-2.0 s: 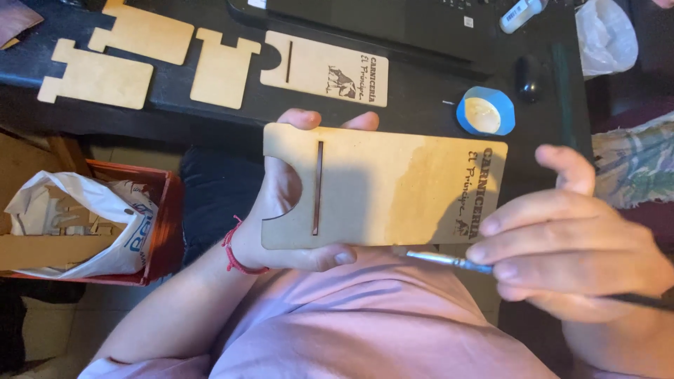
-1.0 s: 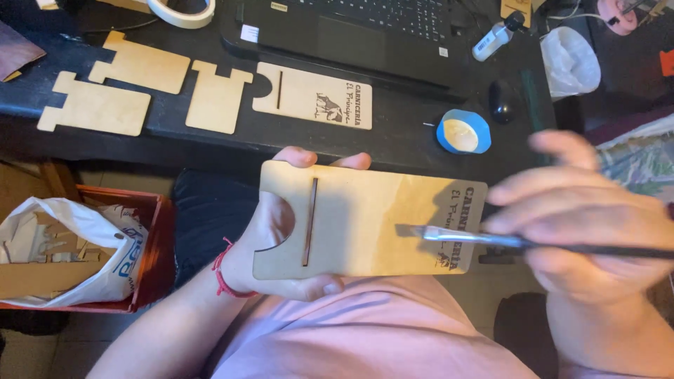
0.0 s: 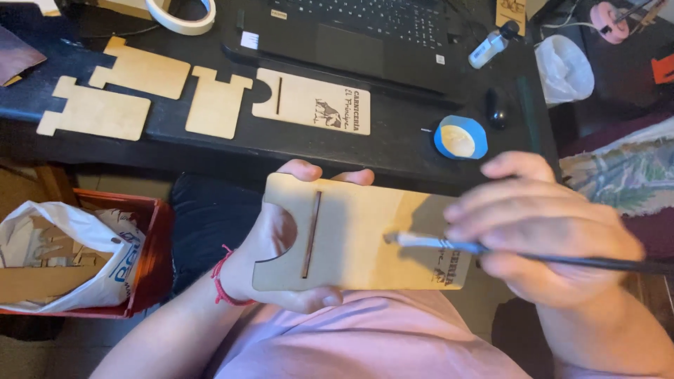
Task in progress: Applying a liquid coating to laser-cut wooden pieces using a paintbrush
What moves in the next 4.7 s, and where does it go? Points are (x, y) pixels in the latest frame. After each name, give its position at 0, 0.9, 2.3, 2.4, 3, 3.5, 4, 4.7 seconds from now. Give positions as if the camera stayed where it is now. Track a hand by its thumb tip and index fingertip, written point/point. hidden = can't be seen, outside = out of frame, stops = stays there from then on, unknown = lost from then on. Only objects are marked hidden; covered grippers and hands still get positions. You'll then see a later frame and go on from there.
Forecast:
engraved wooden panel with slot: (366, 237) (360, 238) (355, 232) (356, 235) (350, 236) (351, 237) (380, 214) (338, 210)
black-handled paintbrush: (516, 253) (521, 218) (511, 307) (511, 307) (521, 285) (484, 272) (559, 174) (509, 139)
left hand: (330, 303)/(316, 178) (314, 301)/(308, 176) (314, 298)/(302, 170) (315, 299)/(304, 172) (312, 299)/(303, 173) (314, 301)/(305, 178) (340, 282)/(308, 164) (309, 270)/(280, 171)
right hand: (491, 256)/(489, 240) (503, 236)/(509, 217) (489, 315)/(485, 304) (491, 310)/(485, 298) (512, 280)/(508, 274) (466, 277)/(460, 259) (614, 177)/(579, 168) (509, 134)/(501, 137)

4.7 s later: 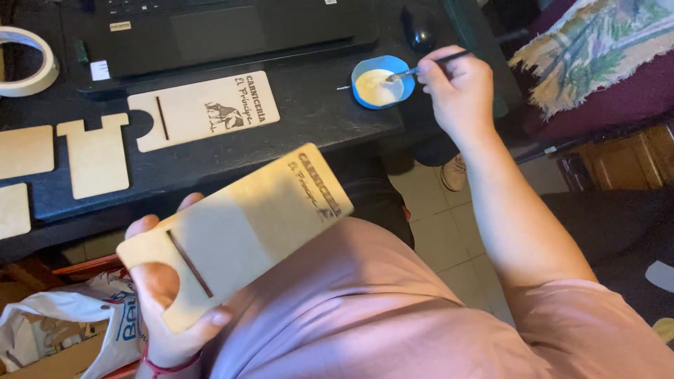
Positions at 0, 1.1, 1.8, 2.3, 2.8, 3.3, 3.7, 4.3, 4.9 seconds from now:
engraved wooden panel with slot: (240, 234) (238, 236) (310, 147) (291, 163) (294, 187) (287, 209) (289, 221) (276, 220) (270, 228)
black-handled paintbrush: (430, 65) (442, 72) (455, 58) (418, 187) (429, 193) (424, 163) (432, 181) (421, 250) (394, 181)
left hand: (223, 315)/(152, 222) (233, 309)/(145, 229) (306, 217)/(222, 135) (276, 246)/(190, 147) (267, 272)/(190, 162) (249, 288)/(185, 167) (247, 306)/(187, 177) (238, 305)/(174, 174) (238, 311)/(190, 178)
right hand: (428, 60)/(421, 67) (419, 71)/(417, 75) (449, 49)/(444, 59) (379, 177)/(378, 175) (414, 200)/(416, 199) (416, 170)/(410, 166) (436, 183)/(432, 173) (410, 263)/(402, 257) (393, 194)/(393, 193)

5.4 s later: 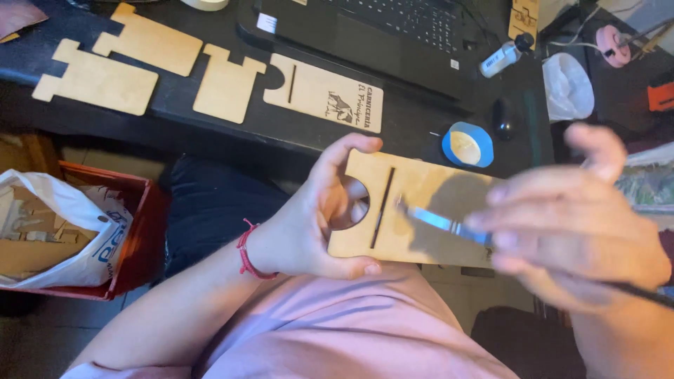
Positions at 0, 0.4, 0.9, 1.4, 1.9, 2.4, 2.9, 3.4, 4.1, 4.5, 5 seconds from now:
engraved wooden panel with slot: (437, 212) (430, 212) (431, 213) (430, 212) (431, 208) (430, 201) (431, 199) (438, 199) (438, 213) (441, 216) (438, 219)
black-handled paintbrush: (521, 251) (512, 258) (510, 259) (513, 257) (508, 254) (497, 289) (503, 309) (506, 296) (547, 223) (566, 197) (553, 221)
left hand: (378, 265)/(379, 146) (381, 264)/(379, 146) (378, 265)/(380, 146) (380, 265)/(379, 148) (380, 265)/(377, 145) (376, 275)/(370, 146) (372, 274)/(364, 147) (371, 274)/(364, 145) (374, 284)/(373, 158) (378, 287)/(378, 163) (376, 289)/(379, 163)
right hand: (498, 252)/(503, 243) (487, 256)/(496, 246) (488, 257)/(489, 250) (504, 267)/(501, 259) (495, 269)/(490, 262) (480, 286)/(479, 284) (503, 312)/(484, 288) (503, 304)/(499, 292) (541, 238)/(542, 223) (541, 193)/(547, 198) (528, 208)/(538, 211)

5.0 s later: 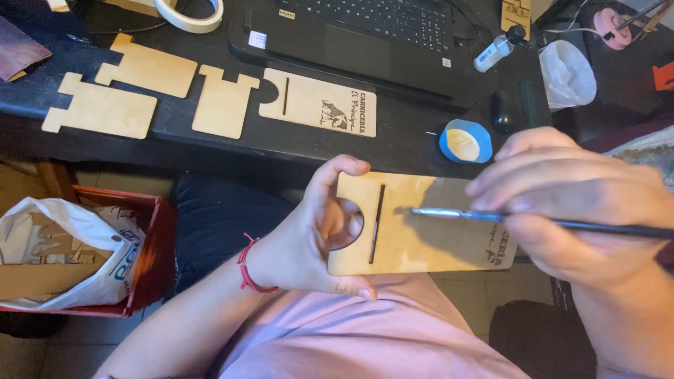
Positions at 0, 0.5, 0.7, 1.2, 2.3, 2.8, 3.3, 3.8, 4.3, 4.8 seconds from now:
black-handled paintbrush: (537, 221) (535, 191) (520, 228) (536, 191) (543, 203) (561, 189) (563, 199) (584, 199) (581, 212) (576, 232)
left hand: (370, 296)/(367, 173) (371, 291)/(368, 172) (373, 294)/(370, 171) (372, 292)/(370, 170) (370, 290)/(370, 171) (368, 286)/(360, 167) (365, 285)/(355, 167) (363, 288)/(353, 170) (362, 285)/(350, 167) (360, 279)/(346, 161)
right hand: (511, 210)/(522, 212) (504, 187)/(521, 191) (486, 221)/(495, 211) (511, 187)/(520, 196) (512, 212)/(520, 199) (530, 187)/(542, 201) (521, 194)/(529, 194) (545, 201)/(551, 210) (552, 215)/(555, 204) (541, 240)/(548, 227)

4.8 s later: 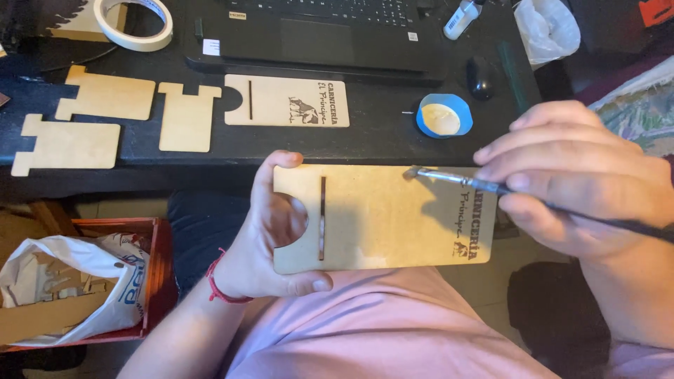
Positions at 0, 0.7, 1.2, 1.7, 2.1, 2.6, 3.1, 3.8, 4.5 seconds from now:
engraved wooden panel with slot: (385, 217) (370, 204) (364, 197) (371, 207) (361, 203) (359, 199) (363, 205) (362, 213) (367, 222)
black-handled paintbrush: (537, 201) (493, 232) (500, 263) (481, 222) (474, 233) (461, 250) (470, 263) (461, 255) (458, 203)
left hand: (329, 280)/(302, 162) (325, 267)/(292, 153) (318, 267)/(289, 148) (323, 275)/(299, 154) (317, 272)/(289, 153) (319, 270)/(287, 152) (320, 274)/(298, 156) (321, 278)/(299, 161) (328, 285)/(303, 167)
right hand: (504, 215)/(508, 200) (478, 254)/(469, 240) (470, 274)/(486, 257) (463, 232)/(454, 217) (461, 252)/(460, 235) (439, 258)/(435, 242) (448, 267)/(430, 242) (427, 266)/(425, 245) (440, 223)/(422, 200)

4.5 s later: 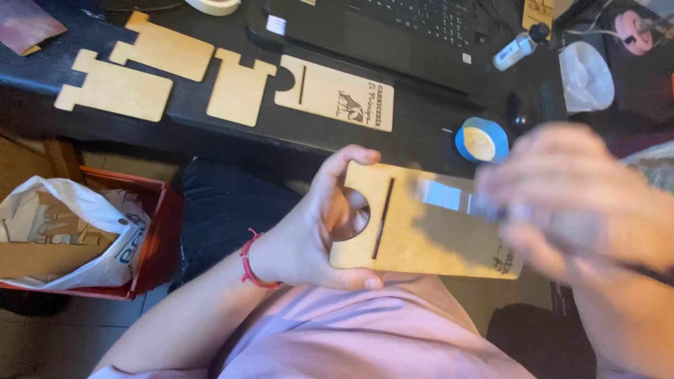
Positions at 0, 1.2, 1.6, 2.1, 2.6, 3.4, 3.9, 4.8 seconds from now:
black-handled paintbrush: (532, 223) (559, 179) (584, 202) (599, 174) (595, 222) (632, 243) (622, 228) (589, 300)
left hand: (382, 278)/(376, 157) (382, 279)/(377, 159) (380, 281)/(374, 167) (380, 284)/(374, 163) (375, 281)/(368, 163) (375, 285)/(374, 164) (373, 277)/(366, 155) (371, 275)/(354, 149)
right hand: (507, 239)/(492, 213) (540, 183)/(533, 180) (559, 189)/(560, 191) (573, 161)/(552, 177) (557, 217)/(560, 215) (568, 241)/(576, 231) (581, 228)/(590, 217) (577, 306)/(567, 283)

